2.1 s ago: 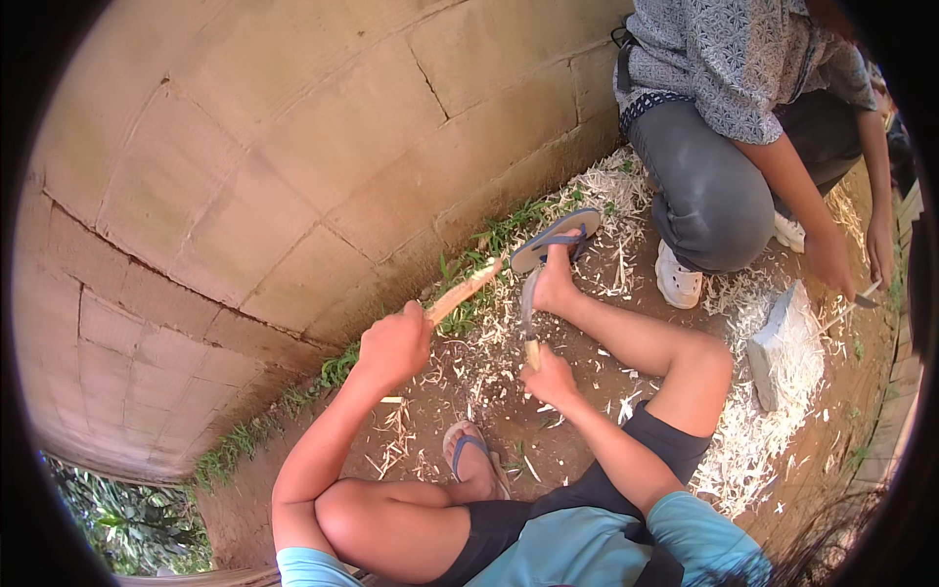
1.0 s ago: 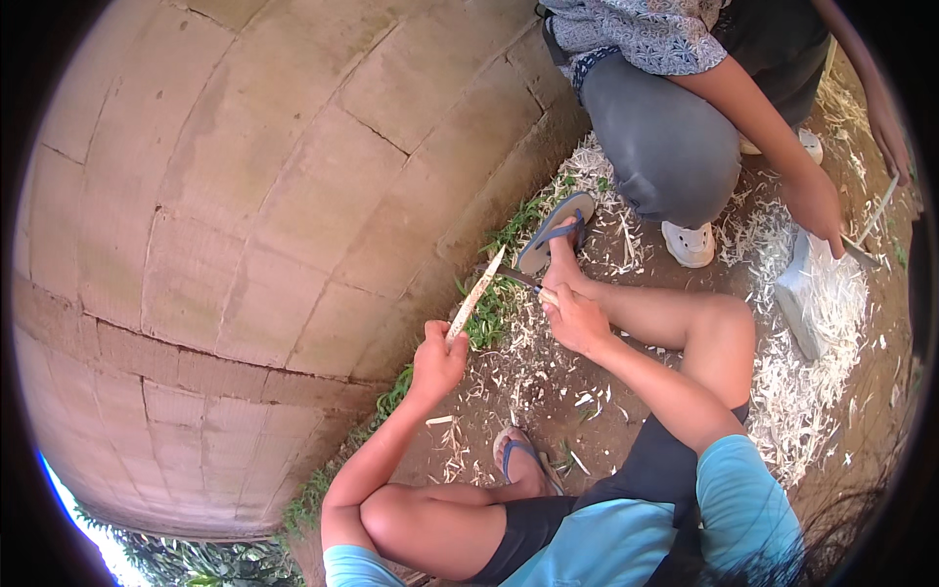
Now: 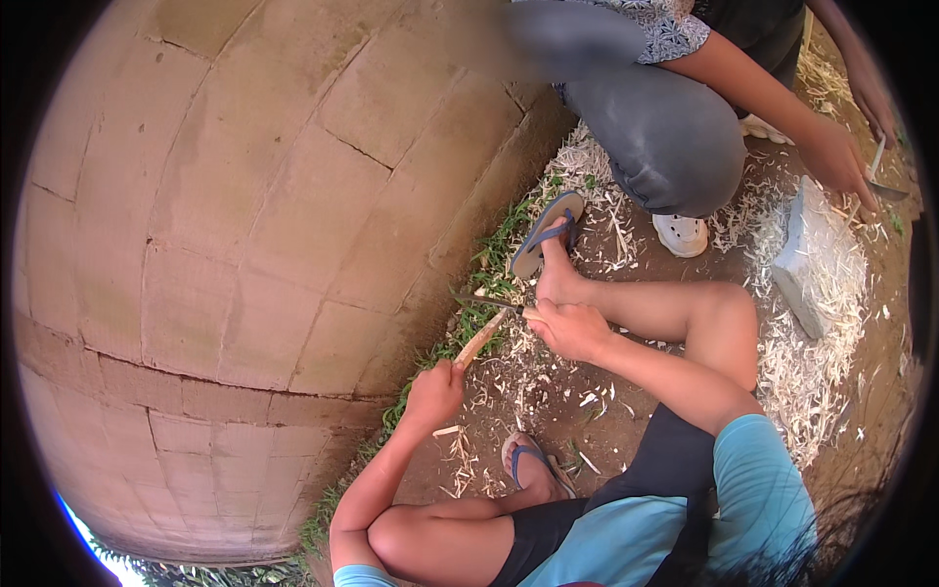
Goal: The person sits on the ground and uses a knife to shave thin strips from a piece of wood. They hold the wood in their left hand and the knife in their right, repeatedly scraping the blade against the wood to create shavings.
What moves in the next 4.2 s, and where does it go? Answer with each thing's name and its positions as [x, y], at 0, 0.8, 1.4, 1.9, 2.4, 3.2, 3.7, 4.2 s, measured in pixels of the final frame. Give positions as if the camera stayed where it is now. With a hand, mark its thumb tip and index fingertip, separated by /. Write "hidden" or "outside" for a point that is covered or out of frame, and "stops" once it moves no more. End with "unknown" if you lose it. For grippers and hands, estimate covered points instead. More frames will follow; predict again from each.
pale wooden stick: [478, 342] [520, 359] [470, 373] [461, 354] [482, 367] [479, 359] [527, 329] [531, 332]
curved knife with wooden handle: [511, 307] [535, 293] [513, 314] [513, 317] [512, 316] [523, 326] [538, 334] [540, 336]
left hand: [459, 364]/[449, 375] [521, 408]/[513, 394] [462, 354]/[474, 361] [449, 336]/[470, 342] [473, 343]/[491, 353] [468, 344]/[489, 352] [477, 355]/[490, 369] [523, 368]/[526, 371]
right hand: [535, 324]/[548, 315] [530, 326]/[531, 325] [532, 333]/[541, 313] [528, 336]/[535, 322] [526, 331]/[540, 323] [534, 341]/[535, 326] [546, 346]/[548, 330] [547, 350]/[550, 331]

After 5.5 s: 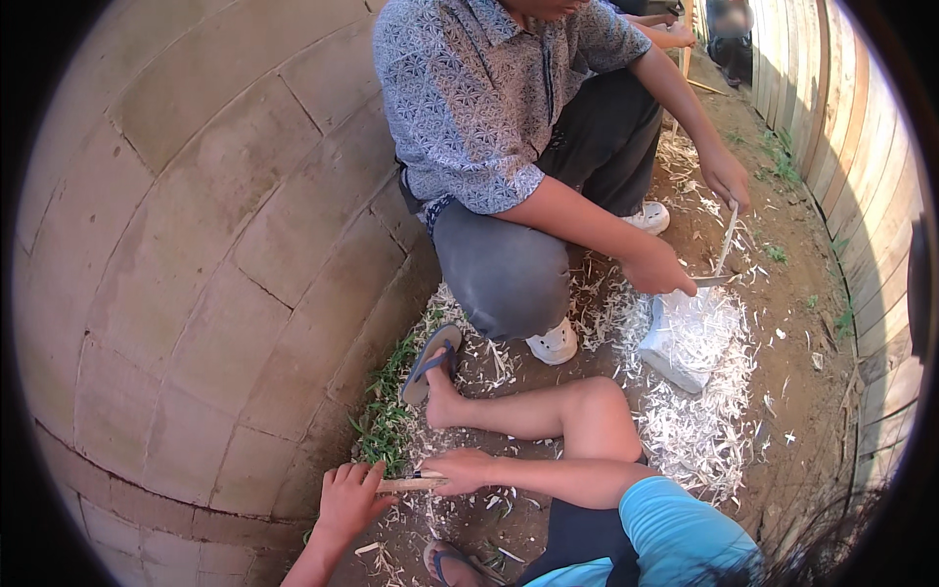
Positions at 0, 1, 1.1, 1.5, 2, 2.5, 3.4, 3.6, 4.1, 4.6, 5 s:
pale wooden stick: [396, 486] [363, 471] [367, 468] [377, 470] [375, 477] [368, 493] [333, 483] [332, 480] [333, 474] [332, 478] [307, 471]
curved knife with wooden handle: [415, 474] [400, 450] [406, 442] [423, 446] [423, 451] [418, 474] [423, 458] [410, 459] [429, 410] [414, 461] [395, 471]
left hand: [388, 501]/[379, 469] [349, 481]/[340, 480] [355, 484]/[343, 480] [356, 484]/[342, 475] [351, 486]/[340, 478] [385, 498]/[378, 487] [348, 476]/[341, 476] [345, 470]/[341, 471] [347, 465]/[338, 462] [349, 479]/[342, 470] [327, 474]/[307, 468]
right hand: [441, 494]/[425, 469] [427, 467]/[425, 447] [426, 461]/[430, 443] [425, 465]/[429, 445] [432, 467]/[431, 454] [426, 487]/[425, 473] [436, 471]/[438, 460] [423, 476]/[420, 453] [423, 464]/[420, 436] [435, 476]/[438, 464] [419, 492]/[421, 480]

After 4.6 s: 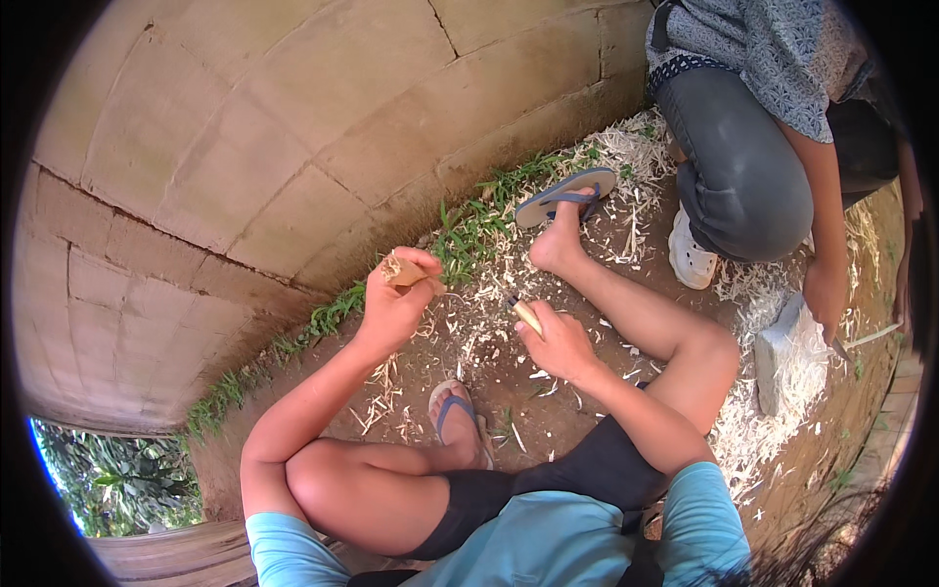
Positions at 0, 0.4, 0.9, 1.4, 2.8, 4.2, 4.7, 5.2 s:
pale wooden stick: [412, 274] [395, 257] [398, 277] [368, 264] [309, 259] [368, 260] [453, 292] [367, 252]
curved knife with wooden handle: [508, 295] [485, 297] [503, 303] [546, 260] [433, 362] [517, 271] [540, 275] [478, 322]
left hand: [432, 285]/[432, 271] [419, 271]/[401, 255] [423, 257]/[409, 287] [380, 237]/[371, 271] [299, 228]/[304, 273] [350, 214]/[362, 267] [442, 236]/[465, 288] [319, 191]/[373, 209]
right hand: [523, 325]/[530, 312] [500, 336]/[507, 322] [507, 341]/[517, 338] [540, 326]/[544, 309] [458, 398]/[469, 392] [495, 333]/[496, 332] [503, 333]/[513, 320] [489, 379]/[494, 365]

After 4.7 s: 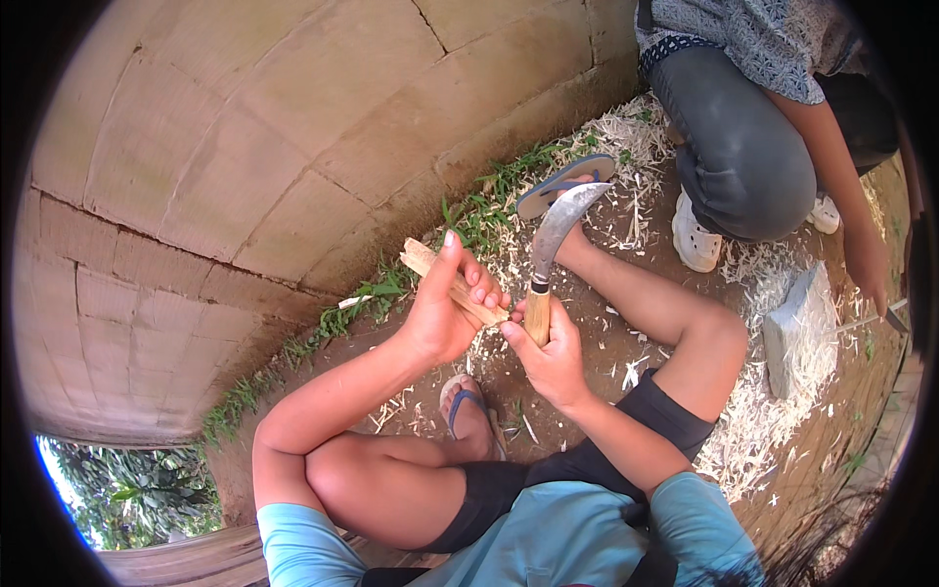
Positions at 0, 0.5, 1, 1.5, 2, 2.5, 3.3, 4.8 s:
pale wooden stick: [455, 285] [369, 250] [357, 244] [361, 244] stops
curved knife with wooden handle: [543, 264] [483, 314] [466, 360] [466, 372] [467, 375] [465, 377] [459, 370] [467, 369]
left hand: [442, 230]/[467, 280] [318, 193]/[372, 207] [305, 204]/[348, 208] [313, 200]/[355, 205] [314, 200]/[356, 206] [312, 199]/[354, 205] [306, 205]/[350, 209] [313, 207]/[355, 214]
right hand: [508, 324]/[518, 311] [495, 370]/[501, 356] [497, 400]/[492, 365] [505, 412]/[488, 378] [505, 408]/[489, 377] [502, 412]/[486, 378] [490, 408]/[485, 371] [503, 391]/[488, 371]

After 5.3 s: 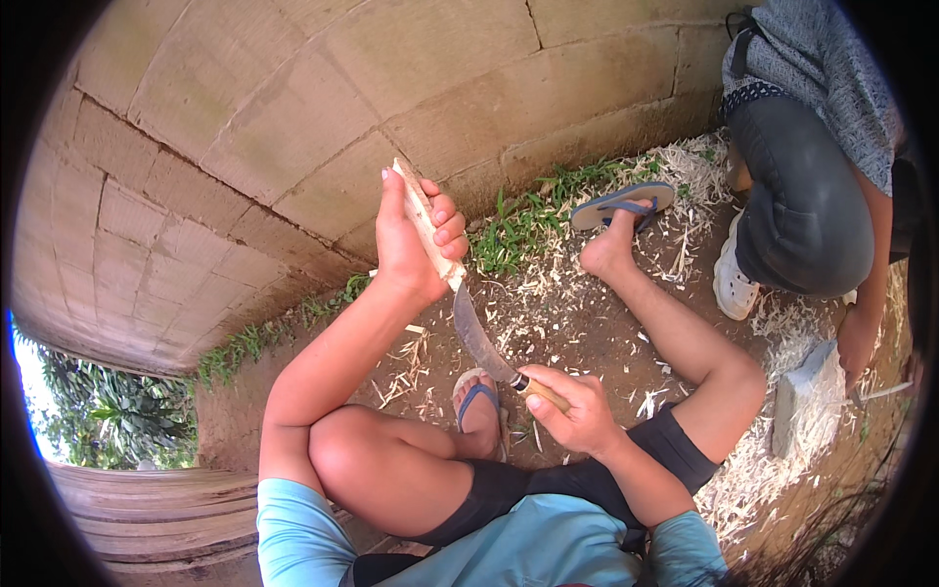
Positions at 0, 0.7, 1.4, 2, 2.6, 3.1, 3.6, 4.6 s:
pale wooden stick: [428, 223] [428, 226] [551, 313] [549, 335] [529, 250] [570, 188] [513, 274] [524, 298]
curved knife with wooden handle: [502, 370] [505, 364] [606, 303] [589, 301] [562, 291] [614, 221] [607, 254] [548, 296]
left hand: [386, 168]/[431, 187] [390, 170]/[431, 187] [568, 309]/[572, 282] [546, 351]/[542, 351] [518, 255]/[527, 272] [559, 180]/[575, 201] [501, 279]/[526, 267] [516, 309]/[536, 309]
right hand: [531, 399]/[527, 371] [531, 395]/[528, 369] [582, 347]/[573, 341] [583, 343]/[597, 322] [567, 321]/[583, 305] [629, 242]/[632, 230] [618, 293]/[599, 260] [584, 318]/[547, 294]

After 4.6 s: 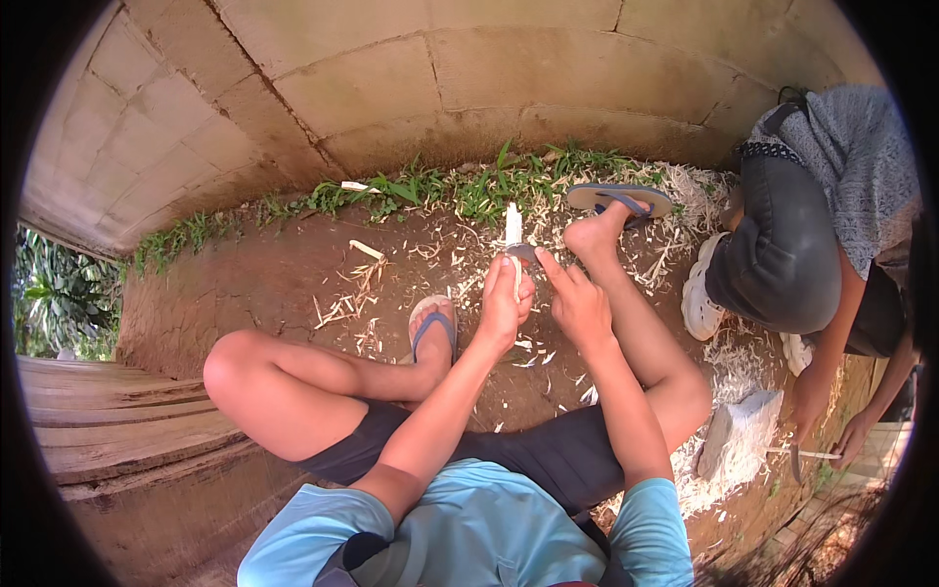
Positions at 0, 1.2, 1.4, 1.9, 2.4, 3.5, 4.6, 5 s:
pale wooden stick: [514, 249] [510, 253] [503, 256] [485, 251] [503, 253] [528, 249] [549, 225] [516, 225]
curved knife with wooden handle: [537, 255] [541, 265] [532, 263] [538, 263] [535, 274] [643, 241] [582, 233] [572, 249]
left hand: [502, 258]/[522, 264] [501, 262]/[518, 270] [502, 267]/[520, 275] [470, 252]/[499, 261] [491, 259]/[506, 269] [515, 246]/[535, 261] [534, 217]/[554, 244] [501, 216]/[527, 237]
right hand: [563, 288]/[539, 252] [557, 290]/[540, 251] [557, 277]/[548, 245] [554, 289]/[547, 252] [550, 299]/[540, 265] [648, 267]/[652, 238] [592, 260]/[593, 236] [587, 271]/[587, 248]

